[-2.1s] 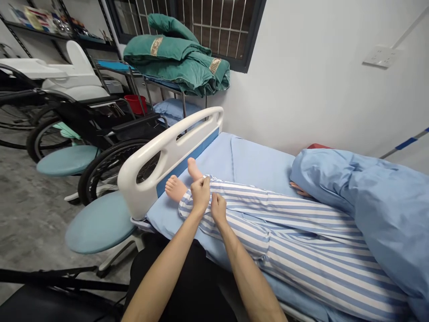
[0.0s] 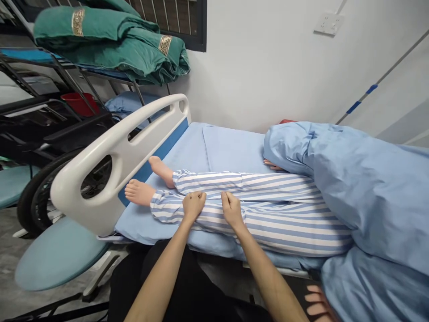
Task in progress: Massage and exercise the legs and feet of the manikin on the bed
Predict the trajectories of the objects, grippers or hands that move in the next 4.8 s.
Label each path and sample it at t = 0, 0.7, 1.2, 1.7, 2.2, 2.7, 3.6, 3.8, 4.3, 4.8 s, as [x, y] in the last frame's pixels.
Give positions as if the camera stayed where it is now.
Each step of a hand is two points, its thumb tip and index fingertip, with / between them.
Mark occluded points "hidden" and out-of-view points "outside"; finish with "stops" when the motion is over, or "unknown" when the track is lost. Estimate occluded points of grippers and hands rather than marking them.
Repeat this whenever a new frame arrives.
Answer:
left hand: [201, 193]/[201, 202] [228, 193]/[224, 204] [228, 199]/[228, 208] [261, 202]/[253, 216] [267, 205]/[269, 220] [270, 206]/[267, 221] [292, 212]/[290, 224] [293, 213]/[289, 224] [307, 210]/[300, 222] [305, 215]/[306, 225]
right hand: [222, 193]/[224, 205] [233, 195]/[233, 206] [271, 198]/[273, 213] [270, 211]/[271, 223] [284, 207]/[288, 222] [293, 211]/[298, 225] [303, 209]/[305, 223] [317, 210]/[318, 226] [312, 212]/[311, 226] [317, 212]/[315, 226]

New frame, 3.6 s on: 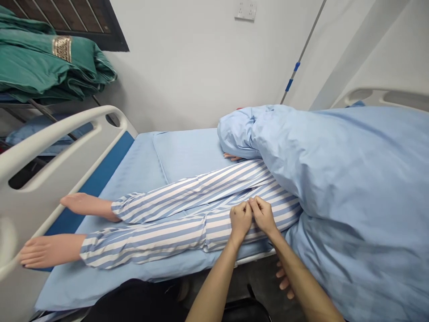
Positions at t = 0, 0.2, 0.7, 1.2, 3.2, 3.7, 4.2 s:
left hand: [248, 202]/[247, 215] [249, 203]/[247, 216] [257, 197]/[253, 211] [260, 200]/[262, 210] [138, 215]/[141, 216] [121, 211]/[117, 222] [113, 215]/[111, 229]
right hand: [252, 198]/[258, 211] [261, 196]/[267, 210] [262, 197]/[265, 210] [266, 196]/[269, 209] [82, 241]/[109, 249] [120, 228]/[124, 237] [120, 223]/[124, 234]

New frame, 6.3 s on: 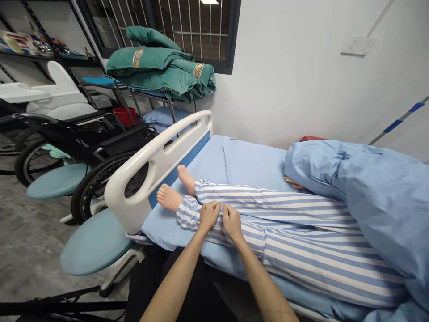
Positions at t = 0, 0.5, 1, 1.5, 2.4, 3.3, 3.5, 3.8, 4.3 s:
left hand: [220, 203]/[215, 212] [224, 192]/[216, 203] [225, 205]/[220, 213] [229, 220]/[221, 231] [236, 206]/[233, 216] [251, 206]/[246, 216] [248, 210]/[245, 220] [247, 209]/[243, 218] [246, 211]/[239, 223]
right hand: [224, 204]/[225, 215] [227, 202]/[227, 214] [237, 197]/[239, 211] [235, 206]/[236, 218] [265, 199]/[264, 215] [257, 209]/[252, 220] [262, 205]/[259, 218] [276, 204]/[273, 219] [259, 212]/[257, 224]

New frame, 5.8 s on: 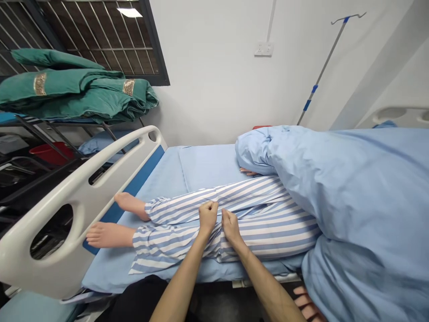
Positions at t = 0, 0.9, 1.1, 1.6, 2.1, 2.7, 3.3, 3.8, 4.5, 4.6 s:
left hand: [216, 203]/[210, 214] [225, 233]/[221, 248] [225, 223]/[217, 237] [230, 211]/[231, 221] [236, 223]/[235, 235] [238, 205]/[236, 213] [241, 217]/[237, 227] [249, 210]/[241, 221] [249, 217]/[248, 227] [251, 223]/[250, 235]
right hand: [224, 208]/[224, 221] [231, 207]/[235, 220] [233, 205]/[236, 218] [235, 205]/[238, 218] [240, 210]/[243, 222] [247, 210]/[247, 223] [260, 203]/[263, 216] [257, 205]/[260, 218] [272, 197]/[275, 212] [275, 197]/[278, 211]

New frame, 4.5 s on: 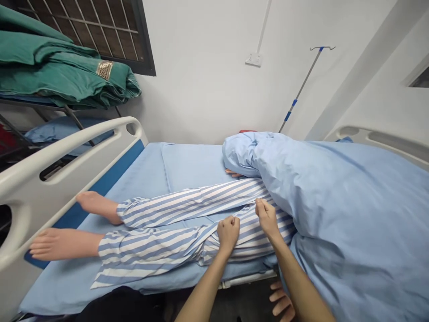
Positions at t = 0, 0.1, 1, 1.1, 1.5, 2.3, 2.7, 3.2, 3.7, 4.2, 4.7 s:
left hand: [234, 220]/[233, 230] [235, 226]/[234, 238] [233, 206]/[234, 215] [233, 209]/[234, 218] [237, 228]/[236, 240] [251, 211]/[250, 219] [258, 234]/[258, 248] [265, 216]/[261, 224] [260, 218]/[262, 225] [265, 227]/[266, 233] [158, 212]/[150, 224]
right hand: [257, 201]/[259, 215] [260, 200]/[262, 214] [253, 207]/[256, 219] [254, 206]/[257, 218] [265, 201]/[267, 215] [266, 203]/[265, 215] [277, 199]/[276, 213] [271, 206]/[271, 218] [273, 203]/[273, 216] [284, 216]/[281, 227] [285, 218]/[282, 225]

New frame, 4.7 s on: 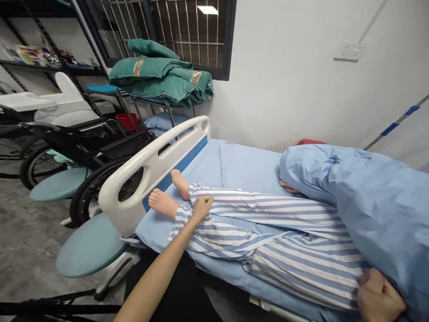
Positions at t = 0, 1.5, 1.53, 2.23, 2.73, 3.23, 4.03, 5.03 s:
left hand: [219, 201]/[212, 208] [190, 195]/[186, 206] [191, 197]/[187, 208] [177, 213]/[173, 226] [193, 189]/[188, 201] unknown
right hand: [374, 270]/[366, 276] [187, 213]/[188, 224] [188, 212]/[189, 223] [180, 205]/[181, 216] [181, 210]/[184, 221] [177, 186]/[181, 198] [180, 222]/[178, 232] [195, 211]/[190, 218]

